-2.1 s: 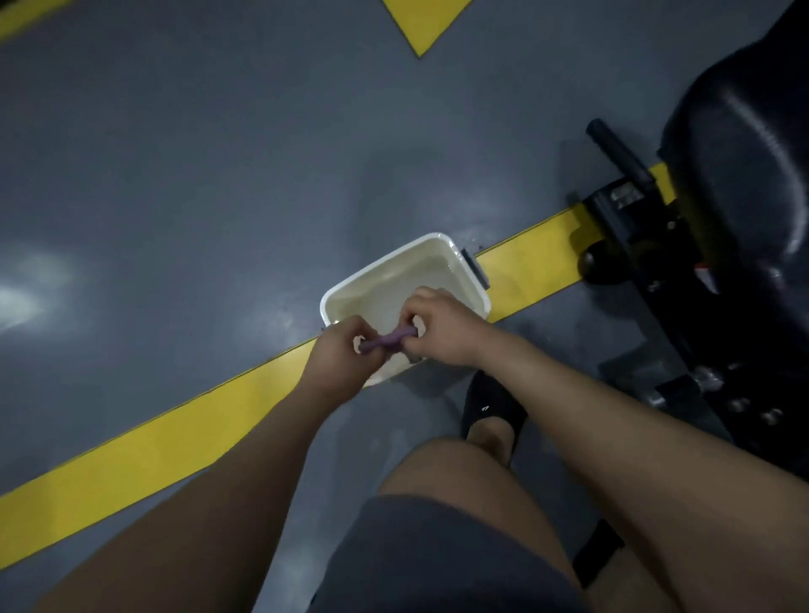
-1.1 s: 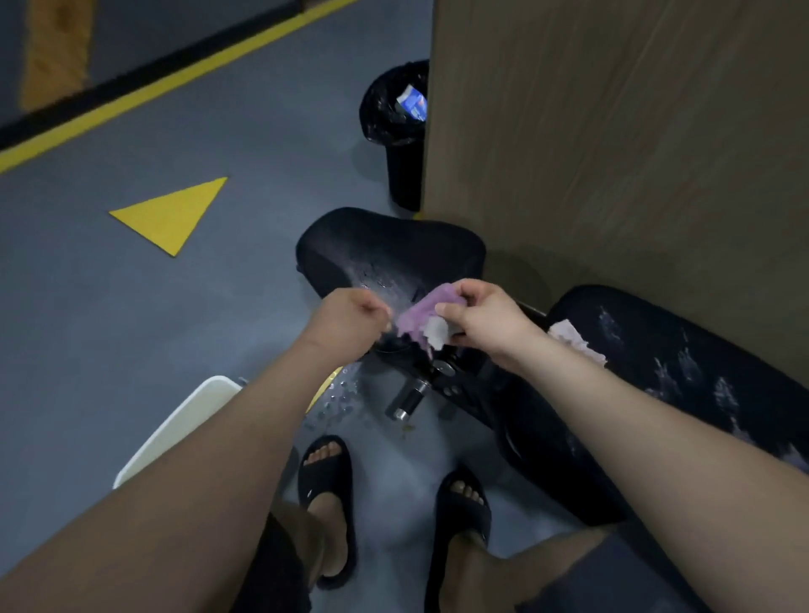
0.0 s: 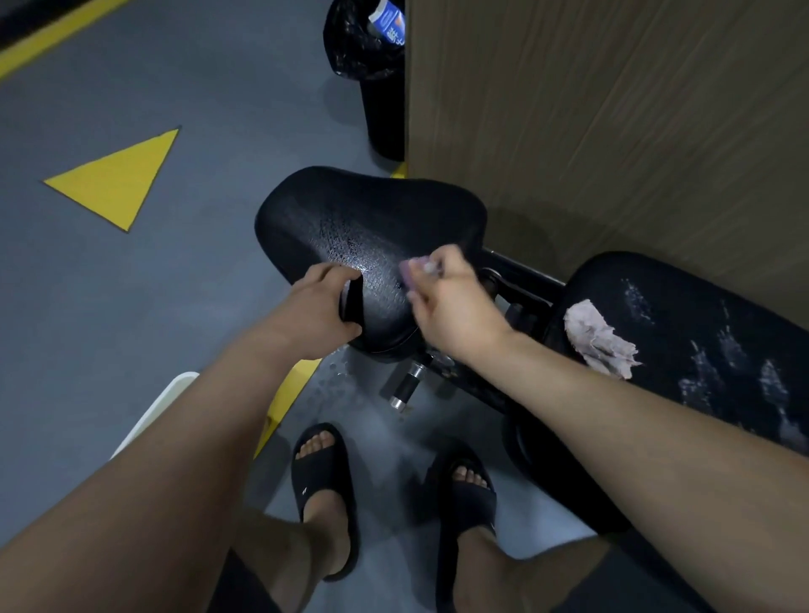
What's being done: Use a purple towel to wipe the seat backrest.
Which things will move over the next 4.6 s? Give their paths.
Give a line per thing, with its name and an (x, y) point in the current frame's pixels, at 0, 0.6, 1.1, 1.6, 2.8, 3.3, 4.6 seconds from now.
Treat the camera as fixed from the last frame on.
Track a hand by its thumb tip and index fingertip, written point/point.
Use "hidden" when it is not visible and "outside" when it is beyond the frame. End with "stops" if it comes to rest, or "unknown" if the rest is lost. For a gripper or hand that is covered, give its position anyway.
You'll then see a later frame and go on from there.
small purple towel: (418, 270) (425, 238) (407, 244) (403, 280) (444, 261) (441, 237) (424, 191)
left hand: (356, 327)/(356, 269) (357, 325)/(357, 268) (359, 326)/(347, 262) (333, 328)/(344, 264) (387, 250)/(377, 230) (382, 245)/(359, 225) (380, 252)/(356, 231)
right hand: (416, 292)/(408, 277) (435, 243)/(425, 231) (406, 249)/(409, 263) (403, 293)/(387, 281) (458, 247)/(449, 230) (447, 245)/(433, 223) (436, 187)/(422, 193)

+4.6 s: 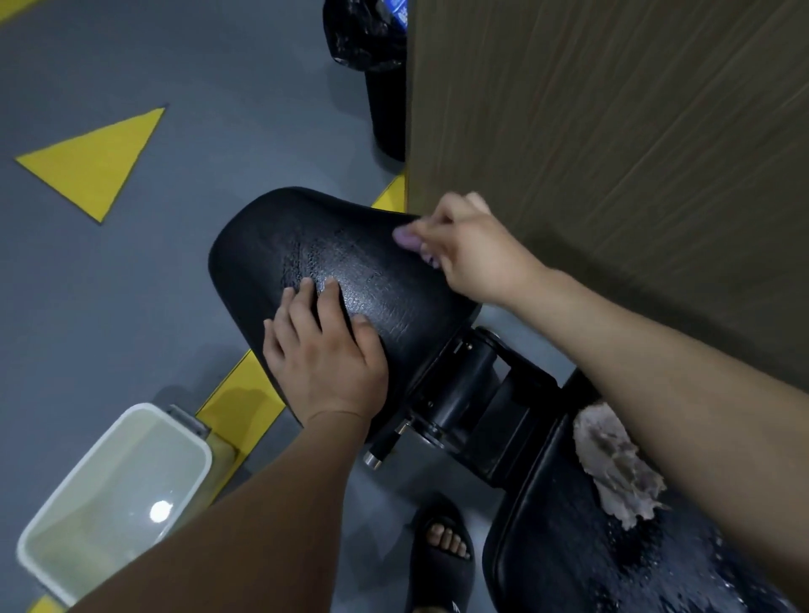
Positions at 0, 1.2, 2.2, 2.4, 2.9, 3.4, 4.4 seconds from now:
small purple towel: (412, 240) (327, 198) (293, 186) (319, 221) (327, 201) (356, 262) (274, 201)
right hand: (427, 237)/(411, 242) (326, 197)/(338, 211) (295, 185)/(292, 192) (328, 219)/(311, 221) (319, 198)/(319, 201) (361, 262)/(345, 269) (282, 195)/(278, 192)

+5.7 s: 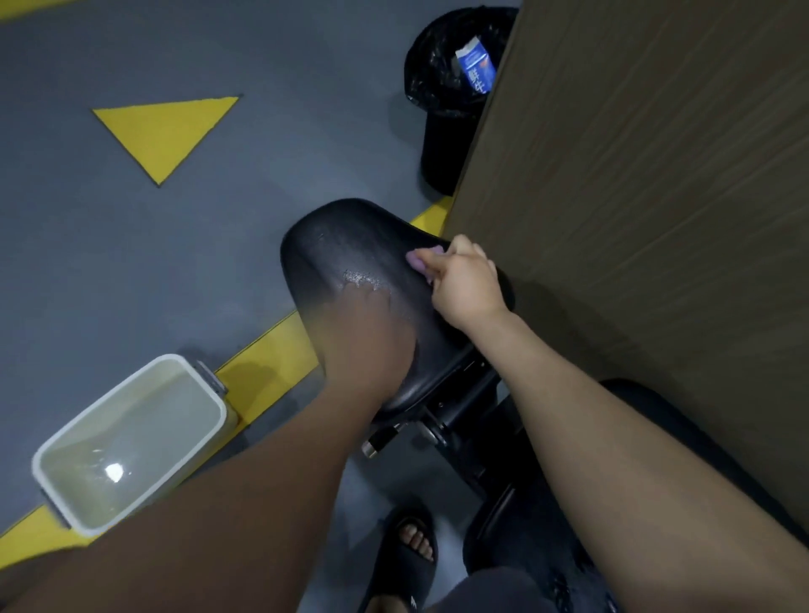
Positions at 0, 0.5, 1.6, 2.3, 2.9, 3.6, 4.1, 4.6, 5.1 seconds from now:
small purple towel: (422, 259) (383, 285) (360, 336) (349, 261) (323, 311) (324, 314) (333, 303) (324, 296) (335, 275)
left hand: (400, 322)/(382, 303) (358, 359)/(315, 301) (337, 361)/(313, 300) (340, 360)/(311, 295) (292, 345)/(295, 314) (308, 311)/(321, 289) (309, 296)/(317, 265) (353, 319)/(340, 281) (354, 315)/(359, 271)
right hand: (435, 273)/(408, 261) (387, 296)/(367, 287) (372, 344)/(353, 333) (364, 275)/(346, 269) (337, 320)/(313, 313) (330, 350)/(337, 347) (409, 313)/(411, 307) (394, 298)/(414, 260) (395, 297)/(417, 262)

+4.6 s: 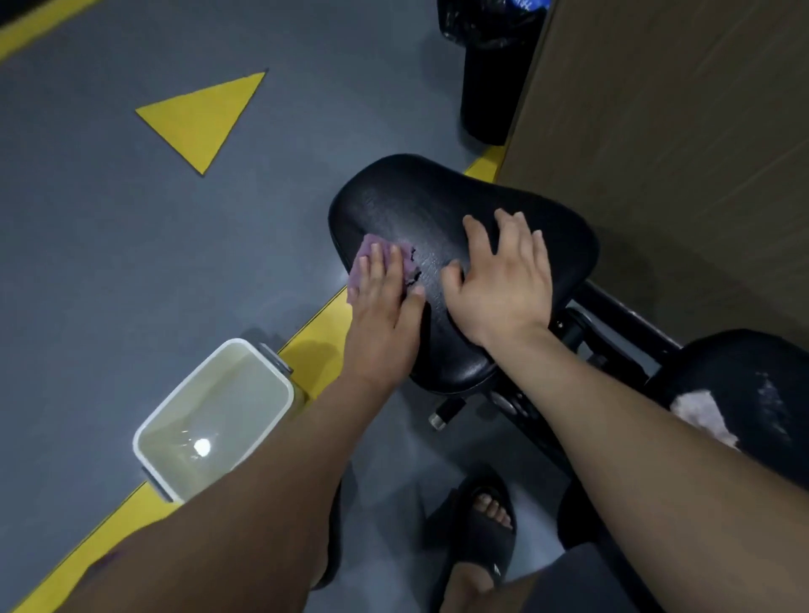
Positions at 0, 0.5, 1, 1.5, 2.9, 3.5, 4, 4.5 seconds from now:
small purple towel: (382, 264) (391, 240) (394, 213) (419, 158) (458, 170) (418, 169) (382, 168) (431, 158)
left hand: (416, 286)/(396, 246) (417, 282)/(416, 234) (418, 244)/(423, 204) (449, 169)/(459, 162) (456, 166)/(442, 176) (382, 156)/(380, 186) (368, 168)/(381, 158) (424, 157)/(433, 156)
right hand: (459, 259)/(477, 215) (460, 258)/(481, 216) (463, 257)/(481, 219) (462, 258)/(480, 219) (466, 262)/(474, 250) stops

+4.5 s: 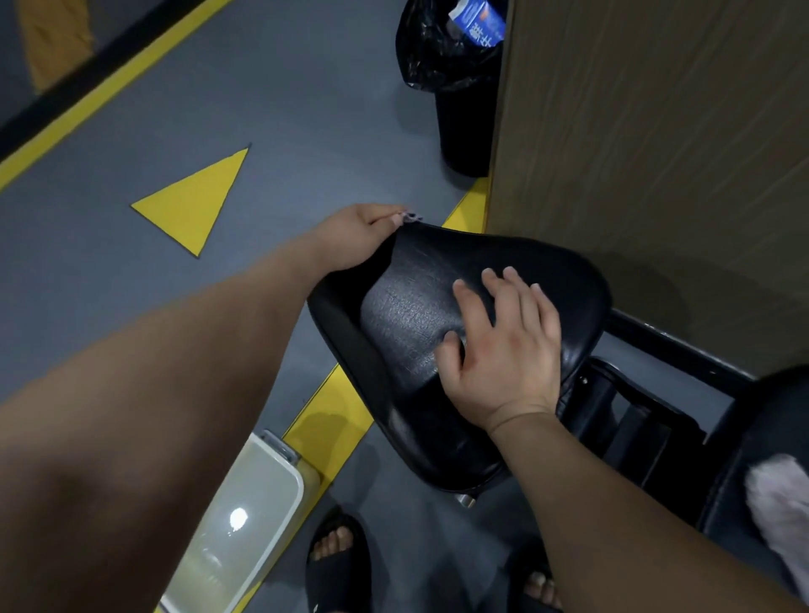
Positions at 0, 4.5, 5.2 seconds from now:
small purple towel: (407, 217) (350, 260) (457, 467)
left hand: (399, 219)/(409, 214) (357, 269)/(348, 244) (490, 543)/(489, 441)
right hand: (458, 335)/(468, 316) (464, 318)/(469, 296) (625, 494)/(593, 469)

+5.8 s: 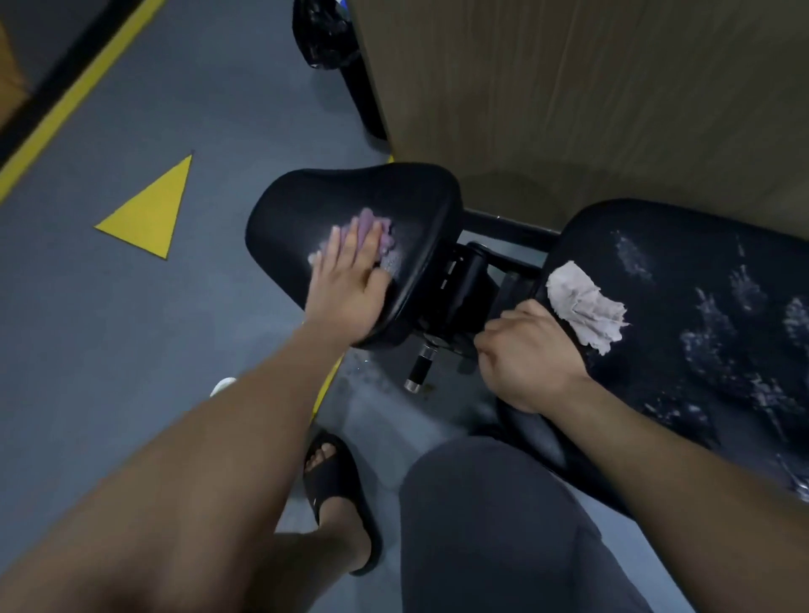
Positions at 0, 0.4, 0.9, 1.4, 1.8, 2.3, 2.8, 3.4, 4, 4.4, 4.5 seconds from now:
small purple towel: (363, 238) (393, 232) (397, 284) (451, 221) (443, 239) (447, 166) (424, 284) (394, 321) (466, 182) (472, 195) (468, 177)
left hand: (376, 266)/(373, 219) (399, 273)/(412, 226) (396, 332)/(416, 286) (474, 253)/(464, 232) (435, 269)/(466, 229) (469, 213)/(462, 207) (417, 318)/(431, 295) (390, 350)/(403, 307) (463, 170)/(458, 187) (475, 189)/(462, 197) (476, 178)/(464, 183)

